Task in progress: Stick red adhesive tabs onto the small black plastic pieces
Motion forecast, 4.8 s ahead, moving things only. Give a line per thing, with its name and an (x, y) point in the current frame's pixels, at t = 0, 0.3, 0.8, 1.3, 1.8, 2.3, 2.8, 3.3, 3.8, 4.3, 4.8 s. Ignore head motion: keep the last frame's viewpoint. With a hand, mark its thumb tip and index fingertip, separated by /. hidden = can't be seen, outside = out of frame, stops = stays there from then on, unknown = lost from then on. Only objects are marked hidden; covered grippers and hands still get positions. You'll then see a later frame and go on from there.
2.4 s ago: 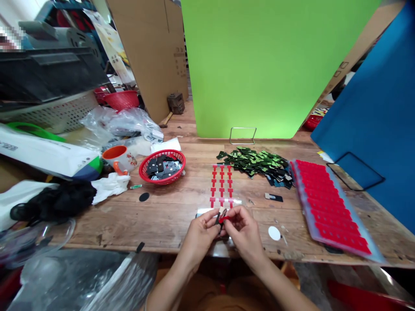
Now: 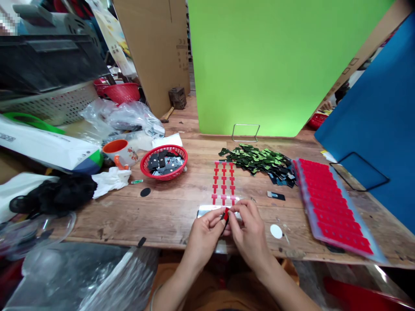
small black plastic piece: (224, 217) (224, 214) (226, 218) (193, 183) hidden hidden hidden hidden hidden hidden hidden
small black plastic piece: (276, 196) (276, 196) (276, 196) (276, 196) (275, 192) (220, 212) (210, 201) (209, 204) (212, 206) (221, 211) (221, 211)
red adhesive tab: (226, 215) (226, 212) (227, 216) (197, 180) hidden hidden hidden hidden hidden hidden hidden
left hand: (231, 219)/(231, 208) (230, 218)/(230, 207) (231, 220)/(231, 207) (201, 183)/(196, 178) (193, 176)/(192, 170) (223, 213)/(221, 208) (215, 204)/(213, 206) (215, 202)/(212, 204) (219, 206)/(217, 202) (232, 218)/(227, 206) (231, 219)/(228, 207)
right hand: (235, 214)/(230, 212) (234, 214)/(229, 207) (229, 208)/(227, 214) (252, 201)/(245, 199) (278, 196)/(274, 194) (227, 204)/(227, 208) (228, 209)/(226, 209) (228, 210)/(225, 212) (233, 211)/(237, 211) (228, 213)/(232, 212) (227, 213)/(230, 213)

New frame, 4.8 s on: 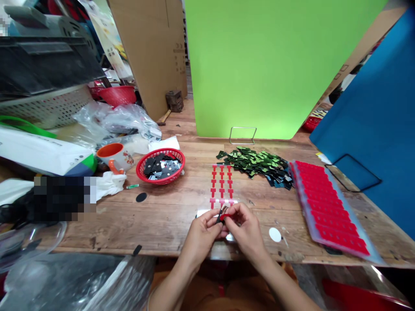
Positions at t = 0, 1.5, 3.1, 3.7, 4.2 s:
left hand: (230, 223)/(227, 211) (228, 219)/(226, 212) (180, 174)/(177, 166) (217, 219)/(218, 219) (214, 224)/(216, 219)
right hand: (226, 218)/(229, 217) (231, 211)/(230, 213) (265, 172)/(266, 170) (269, 172)/(266, 178) (223, 221)/(216, 219)

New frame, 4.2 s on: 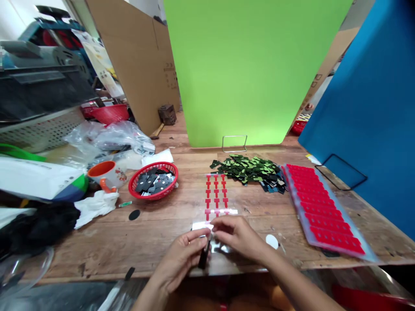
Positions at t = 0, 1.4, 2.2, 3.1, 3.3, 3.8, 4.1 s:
small black plastic piece: (205, 252) (194, 222) (211, 233) (212, 229) (211, 229) (214, 232) (215, 232)
left hand: (208, 237)/(211, 232) (196, 224)/(191, 216) (219, 239)/(215, 218) (220, 236)/(218, 220) (218, 233)/(217, 220) (222, 233)/(222, 221) (222, 234)/(222, 221)
right hand: (217, 233)/(210, 232) (214, 222)/(216, 224) (215, 230)/(219, 229) (215, 231)/(218, 231) (217, 231)/(217, 232) (223, 225)/(221, 228) (221, 226)/(222, 224)

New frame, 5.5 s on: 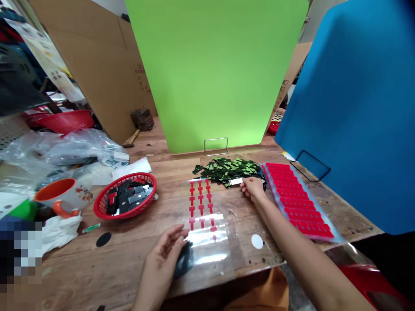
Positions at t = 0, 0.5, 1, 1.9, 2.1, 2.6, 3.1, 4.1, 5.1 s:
small black plastic piece: (236, 181) (209, 232) (197, 234) (198, 235) (199, 232) (203, 239) (204, 238) (205, 238) (209, 244)
red adhesive tab: (214, 232) hidden hidden (218, 231) (216, 232) (208, 238) (208, 239) (207, 235) (210, 240)
left hand: (184, 238)/(182, 227) (212, 236)/(213, 235) (204, 229)/(200, 229) (204, 228)/(202, 229) (207, 235)/(203, 226) (211, 246)/(207, 230) (212, 246)/(209, 229) (212, 240)/(210, 229) (215, 245)/(217, 235)
right hand: (242, 179)/(243, 183) (214, 224)/(215, 231) (218, 231)/(215, 232) (221, 227)/(223, 231) (215, 235)/(221, 231) (209, 238)/(212, 237) (209, 238)/(212, 236) (214, 232)/(213, 235) (215, 235)/(217, 230)

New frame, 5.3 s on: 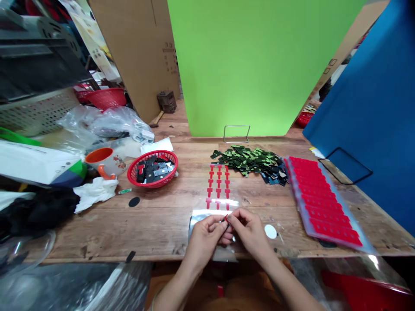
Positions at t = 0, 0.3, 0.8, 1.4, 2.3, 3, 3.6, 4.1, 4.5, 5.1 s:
small black plastic piece: hidden hidden hidden hidden (218, 207) (194, 193) (198, 193) (199, 193) (214, 218) (213, 218)
red adhesive tab: (208, 203) (208, 203) (208, 203) (208, 203) (208, 203) (207, 203) (207, 204) (221, 202) (220, 216) (218, 217)
left hand: (231, 223)/(231, 220) (230, 221)/(230, 220) (160, 160)/(158, 153) (213, 211)/(213, 209) (217, 210)/(217, 207) (195, 190)/(196, 191) (201, 188)/(198, 189) (204, 189)/(202, 190) (221, 227)/(218, 210) (221, 227)/(219, 210)
right hand: (230, 214)/(231, 225) (226, 214)/(232, 225) (253, 183)/(250, 182) (264, 174)/(259, 173) (221, 211)/(224, 211) (211, 201)/(208, 200) (212, 199)/(208, 202) (220, 202)/(225, 201) (219, 217)/(223, 215) (219, 218)/(221, 216)

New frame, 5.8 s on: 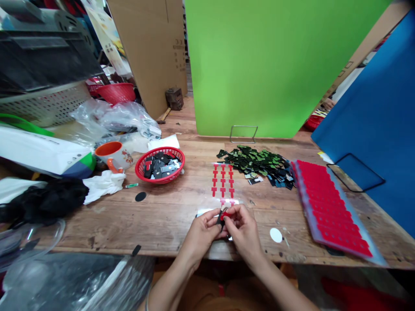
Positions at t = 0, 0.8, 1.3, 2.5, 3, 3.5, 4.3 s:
small black plastic piece: (255, 181) (255, 181) (255, 181) (255, 181) (255, 179) (254, 183) (210, 197)
red adhesive tab: (226, 216) (224, 213) (225, 213) (218, 206) hidden hidden hidden
left hand: (229, 226)/(227, 209) (227, 218)/(226, 211) (228, 219)/(228, 209) (219, 208)/(220, 213) (175, 160)/(172, 154) (215, 203)/(213, 198) (212, 197)/(213, 197)
right hand: (226, 218)/(228, 216) (231, 213)/(229, 213) (231, 212)/(230, 213) (233, 205)/(230, 218) (263, 181)/(257, 176) (266, 186)/(261, 185) (226, 200)/(225, 200)

